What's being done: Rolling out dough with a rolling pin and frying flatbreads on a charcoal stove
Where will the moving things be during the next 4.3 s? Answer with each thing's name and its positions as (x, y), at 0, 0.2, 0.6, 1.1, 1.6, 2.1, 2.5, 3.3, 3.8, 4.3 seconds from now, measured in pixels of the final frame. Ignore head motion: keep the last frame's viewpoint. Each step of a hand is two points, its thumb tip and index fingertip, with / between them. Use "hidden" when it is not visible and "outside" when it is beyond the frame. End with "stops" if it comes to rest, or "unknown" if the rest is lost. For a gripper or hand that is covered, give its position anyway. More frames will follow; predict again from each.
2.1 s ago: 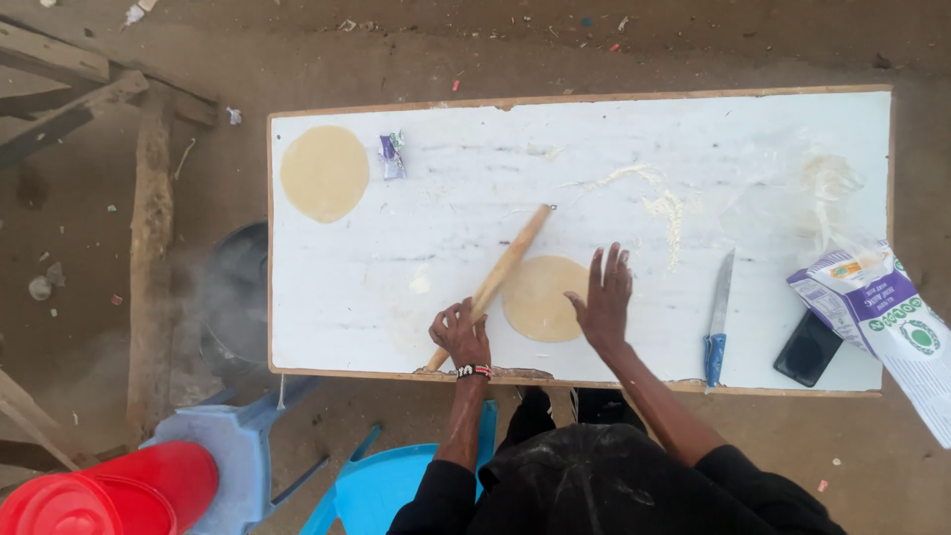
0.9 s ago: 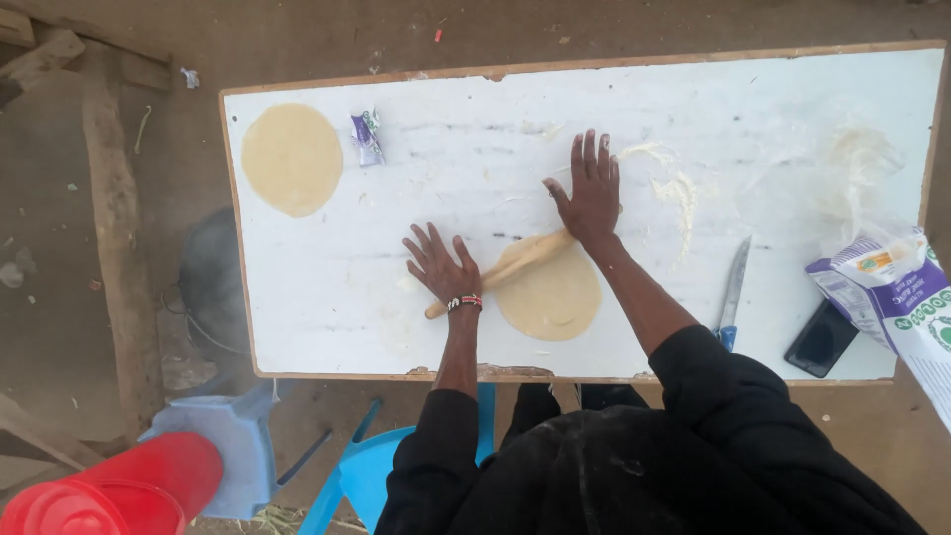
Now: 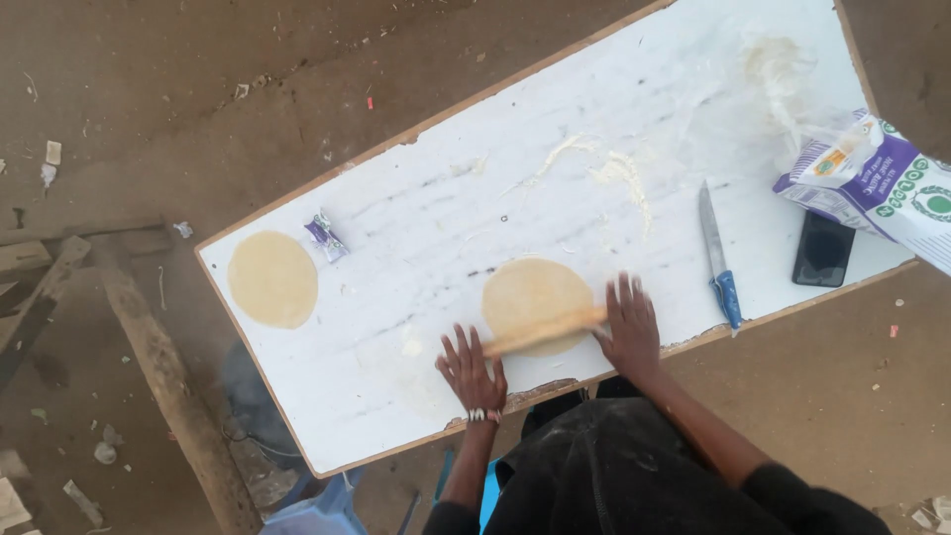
wooden rolling pin: (541, 331) (527, 304) (534, 335) (495, 297) (526, 319) (465, 294) (458, 307) (449, 303) stops
round flat dough disc: (536, 306) (536, 305) (538, 309) (535, 308) (541, 307) (547, 303) (548, 307) (493, 362) (445, 370) (330, 375)
left hand: (497, 346)/(470, 320) (486, 296)/(463, 268) (512, 349)/(478, 320) (444, 305)/(410, 304) (531, 352)/(508, 352) (484, 328)/(462, 326) (497, 358)/(482, 348) (454, 358)/(484, 336) (432, 382)/(441, 358) (303, 403)/(303, 381)
right hand: (583, 319)/(604, 273) (584, 272)/(621, 231) (583, 334)/(602, 290) (469, 236)/(466, 178) (573, 293)/(580, 246) (561, 264)/(566, 262) (567, 269)/(573, 262) (521, 375)/(522, 373) (469, 367)/(464, 365) (352, 342)/(360, 324)

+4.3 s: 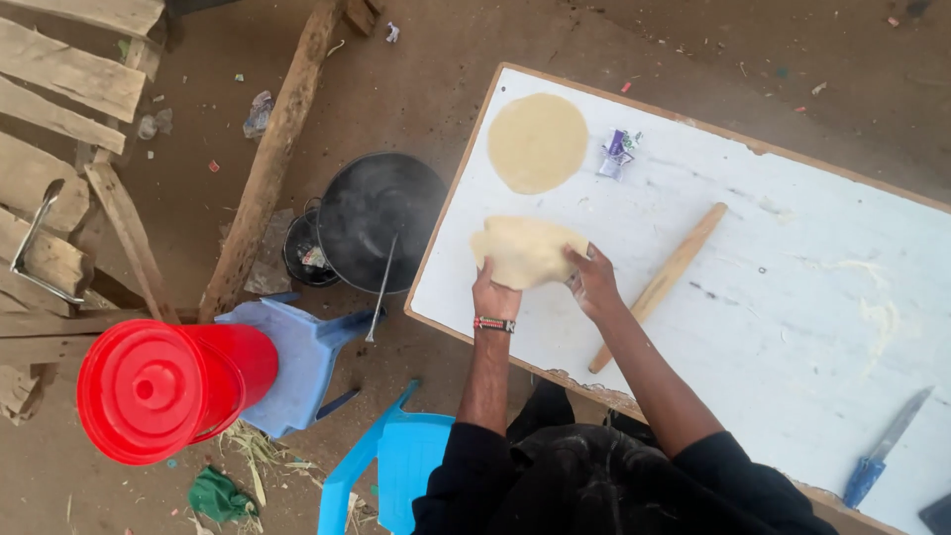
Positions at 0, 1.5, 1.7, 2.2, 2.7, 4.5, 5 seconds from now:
round flat dough disc: (528, 251) (492, 238) stops
left hand: (486, 250)/(488, 235) (543, 293)/(536, 281) (593, 315)/(585, 305) (630, 368)/(620, 357) (532, 413)/(508, 404) (360, 378)/(354, 384) (323, 317)/(316, 316)
right hand: (562, 244)/(568, 236) (868, 461)/(868, 458) outside (897, 438)/(875, 430) (852, 401)/(863, 399) unknown

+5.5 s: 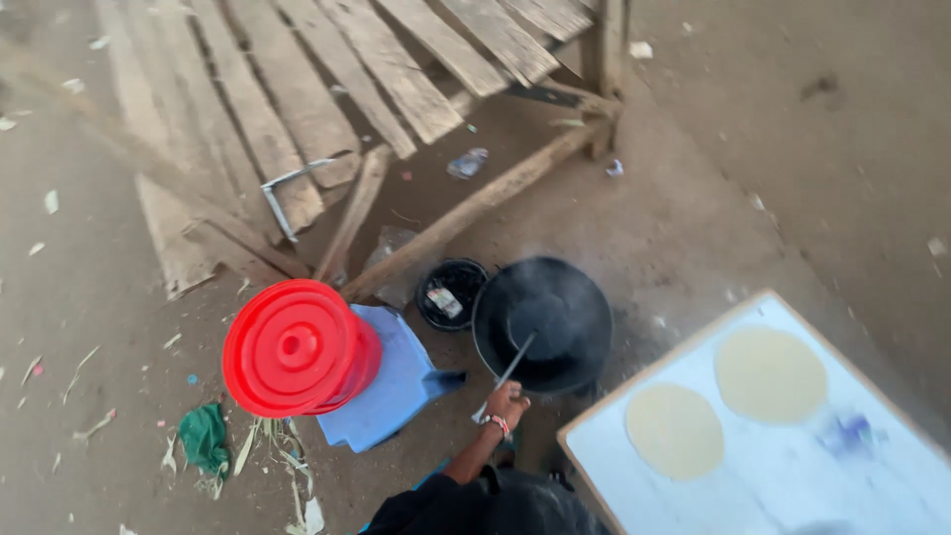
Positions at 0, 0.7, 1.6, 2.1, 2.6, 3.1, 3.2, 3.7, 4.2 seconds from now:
blue-handled knife: hidden (693, 447) (675, 429) (681, 431) (693, 442) (709, 452) (716, 459) (729, 473) (810, 534)
left hand: (530, 398)/(522, 384) (630, 431)/(641, 414) (619, 415)/(628, 399) (636, 416)/(660, 392) (632, 418)/(654, 395) (646, 440)/(683, 406) (646, 440)/(682, 406) (659, 454)/(702, 420) (670, 442)/(703, 418)
right hand: (738, 500)/(752, 492) (678, 474)/(695, 449) (686, 461)/(673, 418) (697, 453)/(673, 412) (710, 469)/(685, 427) (725, 473)/(698, 434) (736, 484)/(707, 444) (748, 497)/(720, 457) outside/(804, 528)

